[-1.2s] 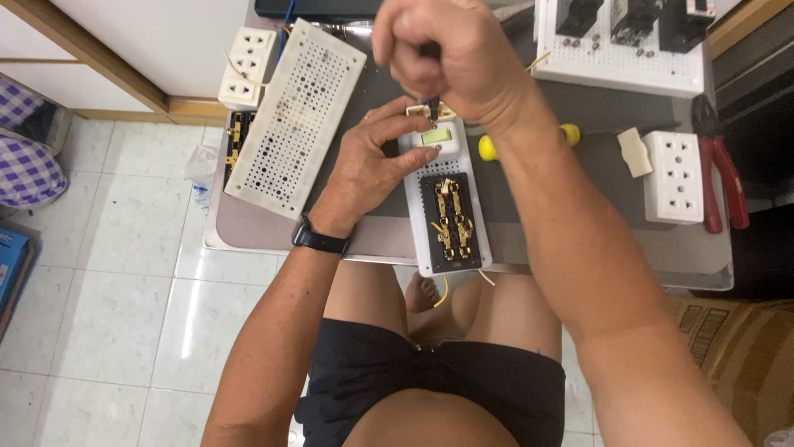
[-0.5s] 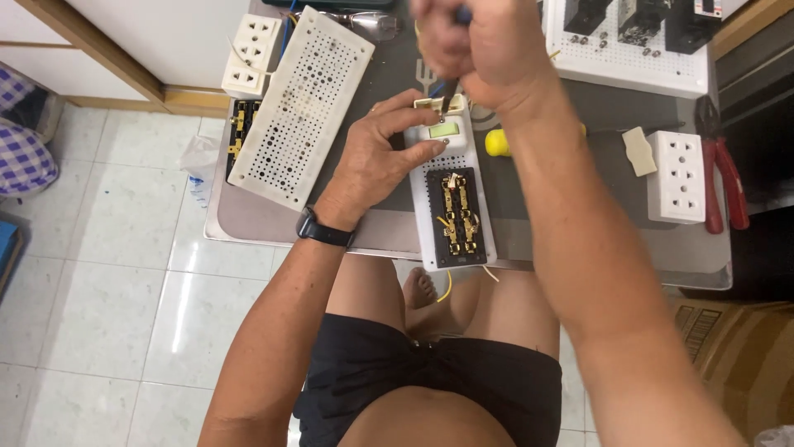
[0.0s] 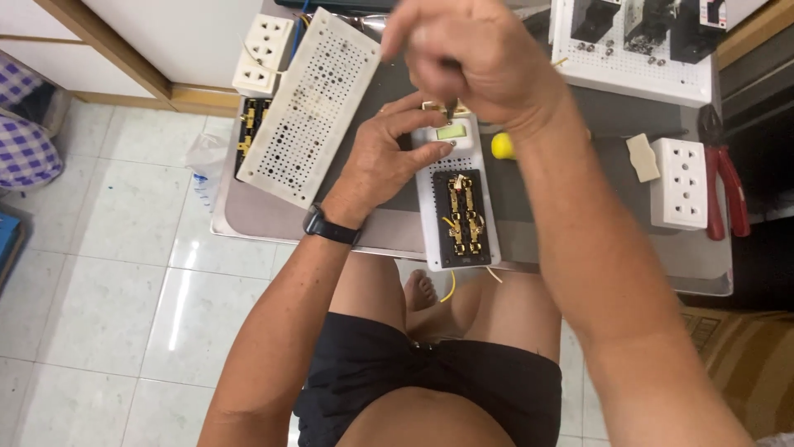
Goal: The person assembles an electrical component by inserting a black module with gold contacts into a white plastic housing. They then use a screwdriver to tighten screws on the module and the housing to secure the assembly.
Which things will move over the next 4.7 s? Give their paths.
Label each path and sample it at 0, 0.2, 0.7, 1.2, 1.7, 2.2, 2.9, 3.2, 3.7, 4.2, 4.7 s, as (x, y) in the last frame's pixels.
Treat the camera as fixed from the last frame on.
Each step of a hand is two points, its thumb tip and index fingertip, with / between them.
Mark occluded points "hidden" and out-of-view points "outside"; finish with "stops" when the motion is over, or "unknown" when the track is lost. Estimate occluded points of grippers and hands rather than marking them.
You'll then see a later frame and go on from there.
slim black screwdriver: (450, 82) (463, 96) (465, 88) (458, 90) (451, 92) (451, 100) (483, 118) (480, 121) (454, 138) stops
left hand: (450, 147)/(448, 118) (450, 148)/(449, 118) (447, 149)/(445, 118) (444, 146)/(436, 102) (442, 149)/(427, 91) (446, 149)/(431, 90) (438, 153)/(431, 98) (438, 154)/(430, 95) stops
right hand: (423, 39)/(394, 50) outside/(453, 28) (475, 69)/(475, 55) (480, 73)/(496, 77) (459, 80)/(483, 78) (456, 82)/(494, 75) (489, 110)/(502, 119) (485, 112)/(507, 117) (484, 113)/(483, 116) (493, 106)/(501, 124) (495, 111)/(509, 123)

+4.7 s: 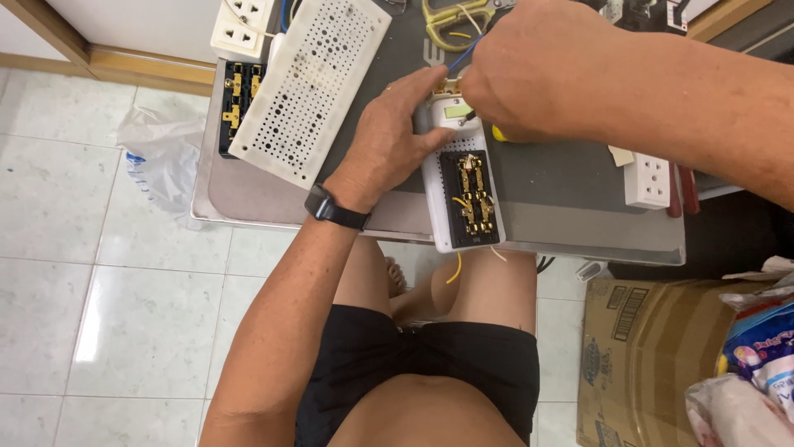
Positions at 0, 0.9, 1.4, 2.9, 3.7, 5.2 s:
slim black screwdriver: (474, 114) (571, 169) (580, 174) (590, 188) (573, 176) (569, 181)
black socket module with gold contacts: (470, 199) (470, 203) (467, 202) (476, 175) (460, 171) (460, 174)
left hand: (449, 133)/(443, 70) (474, 268)/(495, 162) (471, 260)/(494, 166) (490, 233)/(506, 151) (473, 218)/(479, 132) (475, 218)/(474, 158)
right hand: (516, 91)/(525, 105) (577, 185)/(574, 166) (587, 194)/(586, 172) (594, 201)/(592, 180) (594, 192)/(588, 177) (592, 192)/(589, 185)

